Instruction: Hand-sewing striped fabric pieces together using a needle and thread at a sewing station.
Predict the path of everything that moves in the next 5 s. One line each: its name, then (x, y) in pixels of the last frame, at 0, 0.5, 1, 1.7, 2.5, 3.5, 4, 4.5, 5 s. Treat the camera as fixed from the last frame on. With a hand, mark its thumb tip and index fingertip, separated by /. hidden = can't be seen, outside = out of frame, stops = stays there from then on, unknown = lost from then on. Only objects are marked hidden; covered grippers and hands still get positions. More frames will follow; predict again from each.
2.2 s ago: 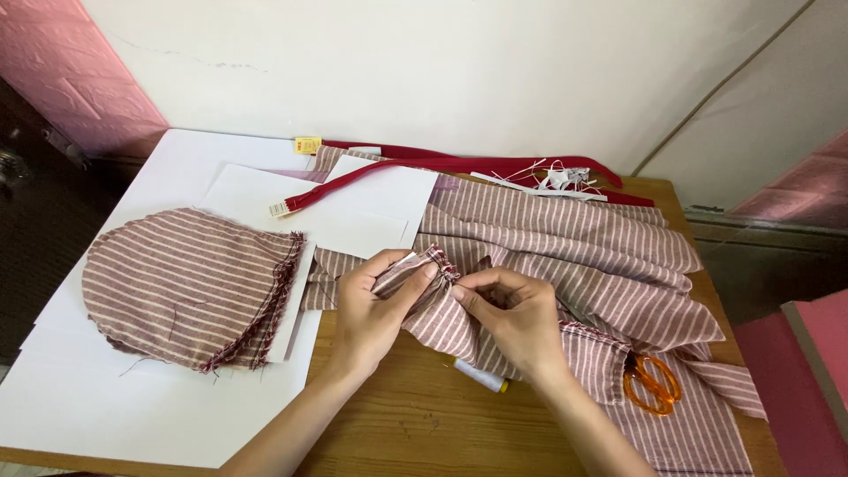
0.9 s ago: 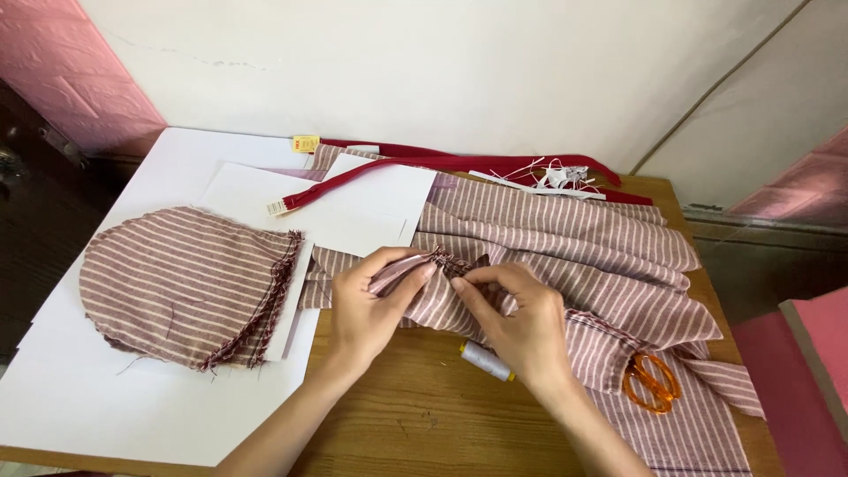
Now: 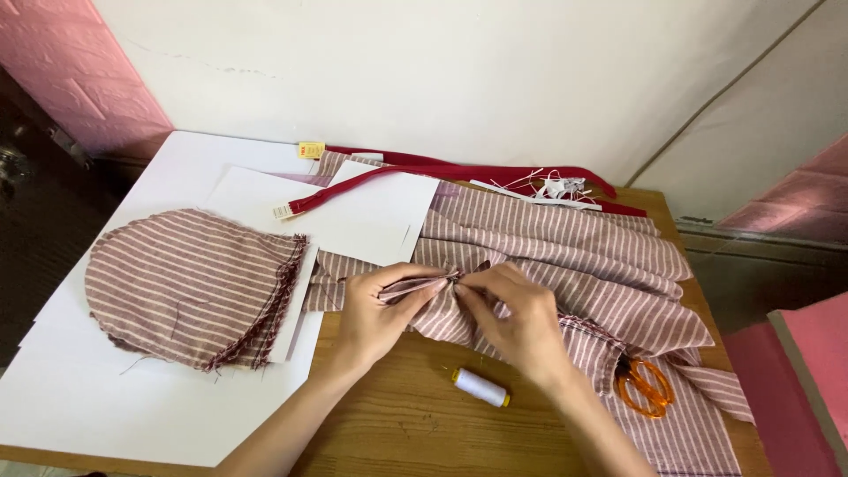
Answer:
folded striped fabric strip: (493, 322) (511, 330) (508, 323) (514, 320) (471, 292) (485, 293) (466, 269) (468, 287) (473, 298)
sewing needle with thread: (454, 278) hidden hidden hidden hidden hidden hidden hidden (479, 175)
left hand: (439, 290)/(445, 278) (444, 292)/(457, 284) (442, 284)/(460, 283) (435, 276)/(450, 249) (404, 230)/(398, 225) (411, 163)/(403, 163) (457, 159)/(462, 157) (480, 186)/(482, 175) (476, 217)/(484, 208)
right hand: (468, 294)/(459, 286) (464, 273)/(440, 265) (462, 273)/(449, 269) (630, 65)/(662, 55) (505, 257)/(498, 239) (556, 354)/(558, 363) (567, 191)/(481, 240) (480, 153)/(462, 185) (468, 184)/(453, 209)

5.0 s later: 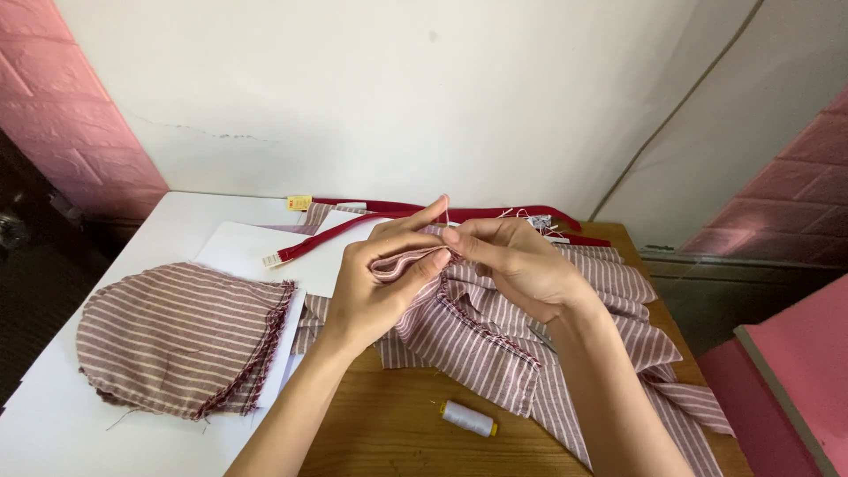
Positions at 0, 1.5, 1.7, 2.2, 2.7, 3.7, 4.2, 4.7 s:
folded striped fabric strip: (450, 331) (431, 308) (424, 303) (455, 306) (456, 309) (447, 308) (452, 310) (455, 300)
sewing needle with thread: (448, 220) hidden hidden hidden (564, 191) (552, 199) (556, 201) (568, 242)
left hand: (448, 257)/(454, 249) (405, 248)/(381, 233) (378, 240)/(360, 232) (382, 247)/(366, 243) (389, 249)/(387, 242) (392, 259)/(368, 248) (376, 247)/(368, 234) (365, 250)/(353, 229)
right hand: (438, 228)/(428, 252) (521, 271)/(502, 278) (496, 290)/(488, 287) (525, 271)/(519, 280) (566, 197)/(545, 200) (546, 213)/(541, 205) (548, 216)/(540, 211) (519, 285)/(510, 263)

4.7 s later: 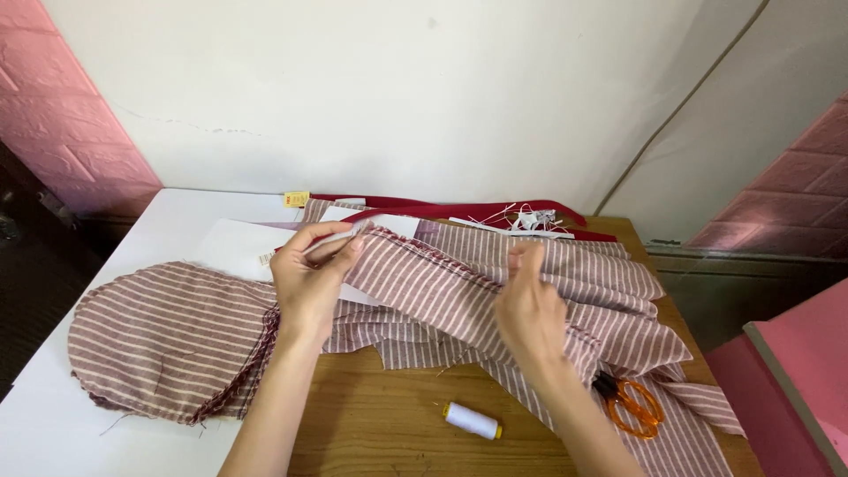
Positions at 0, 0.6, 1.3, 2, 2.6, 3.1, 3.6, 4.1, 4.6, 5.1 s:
folded striped fabric strip: (457, 297) (515, 333) (532, 354) (527, 346) (522, 340) (529, 349) (533, 357) (532, 364) stops
sewing needle with thread: (574, 236) (586, 278) (511, 187) (613, 214) (583, 204) (496, 284) (474, 286) (469, 292) stops
left hand: (364, 246)/(351, 224) (426, 290)/(424, 285) (443, 307)/(441, 291) (444, 309)/(450, 293) (432, 296)/(443, 289) (453, 320)/(450, 316) (441, 299)/(449, 289) (456, 299)/(455, 288) stops
right hand: (523, 281)/(514, 258) (590, 286)/(586, 283) (514, 203)/(510, 199) (620, 222)/(619, 220) (581, 220)/(582, 211) (530, 295)/(505, 293) (489, 297)/(479, 289) (489, 312)/(475, 297) stops

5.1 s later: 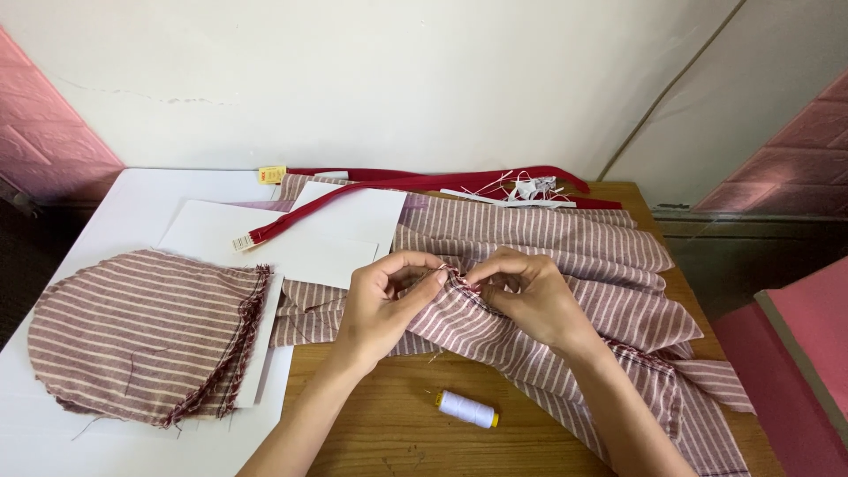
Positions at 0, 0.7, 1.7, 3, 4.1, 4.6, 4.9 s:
right hand: (481, 294)/(464, 278) (478, 297)/(461, 280) (476, 291)/(461, 278) (466, 292)/(458, 279) (464, 291)/(460, 283) (474, 289)/(461, 281) (472, 300)/(456, 289)

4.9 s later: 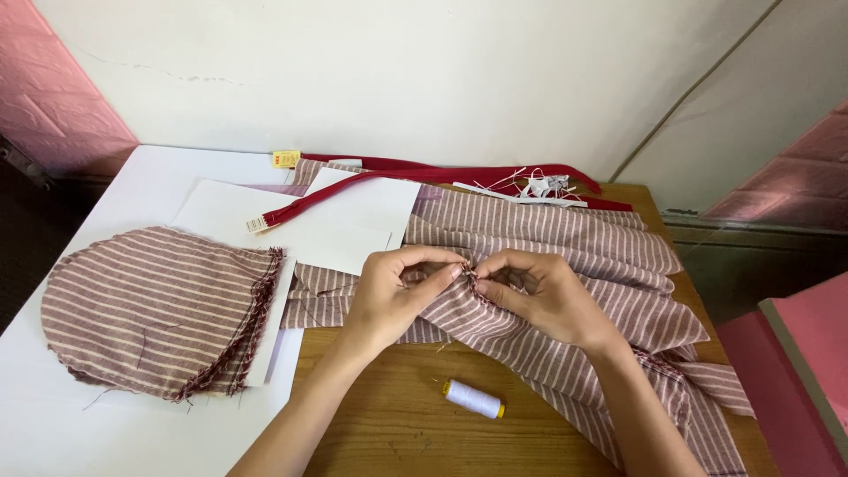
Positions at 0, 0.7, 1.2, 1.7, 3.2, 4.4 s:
sewing needle with thread: (472, 272) (471, 264) (470, 267) (470, 258) (471, 270) (479, 58)
left hand: (457, 271)/(463, 261) (455, 265)/(458, 248) (456, 263)/(448, 222) (458, 270)/(459, 256) (450, 280)/(459, 270) (467, 275)/(458, 250)
right hand: (486, 294)/(471, 282) (489, 298)/(471, 276) (479, 289)/(471, 276) (485, 277)/(472, 268) (480, 281)/(487, 272) (479, 52)/(490, 73)

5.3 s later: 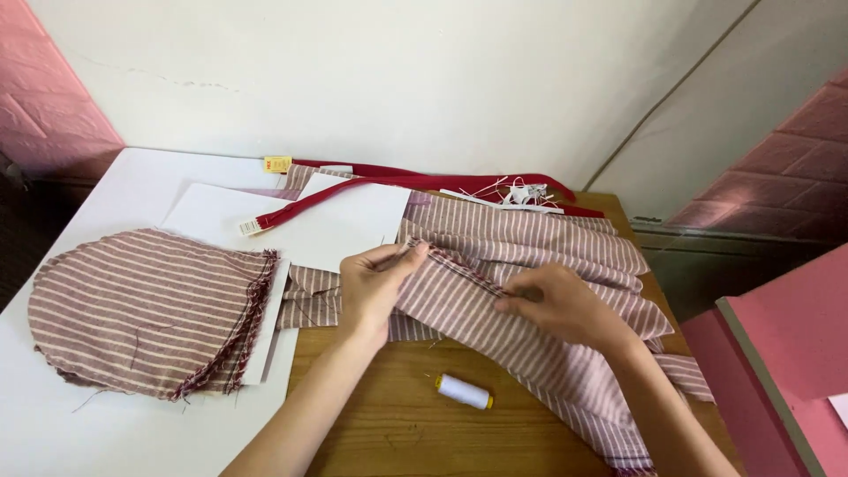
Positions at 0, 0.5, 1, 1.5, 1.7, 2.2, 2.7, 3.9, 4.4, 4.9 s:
folded striped fabric strip: (510, 329) (502, 294) (470, 279) (431, 272) (433, 268) (427, 267) (462, 273) (478, 297) stops
sewing needle with thread: hidden hidden hidden hidden hidden hidden hidden (439, 99) (427, 204) (472, 74)
left hand: (432, 251)/(424, 251) (399, 234)/(399, 230) (365, 215)/(367, 219) (355, 209)/(354, 216) (355, 209)/(350, 224) (327, 200)/(335, 216) (346, 203)/(349, 199) (432, 238)/(437, 225) (428, 234)/(421, 193) (426, 233)/(416, 195)
right hand: (510, 313)/(507, 313) (528, 330)/(520, 313) (547, 320)/(542, 325) (553, 334)/(544, 332) (555, 314)/(567, 293) (540, 317)/(536, 309) (566, 326)/(559, 319) (437, 94)/(424, 139) (408, 220)/(421, 223) (478, 74)/(467, 93)

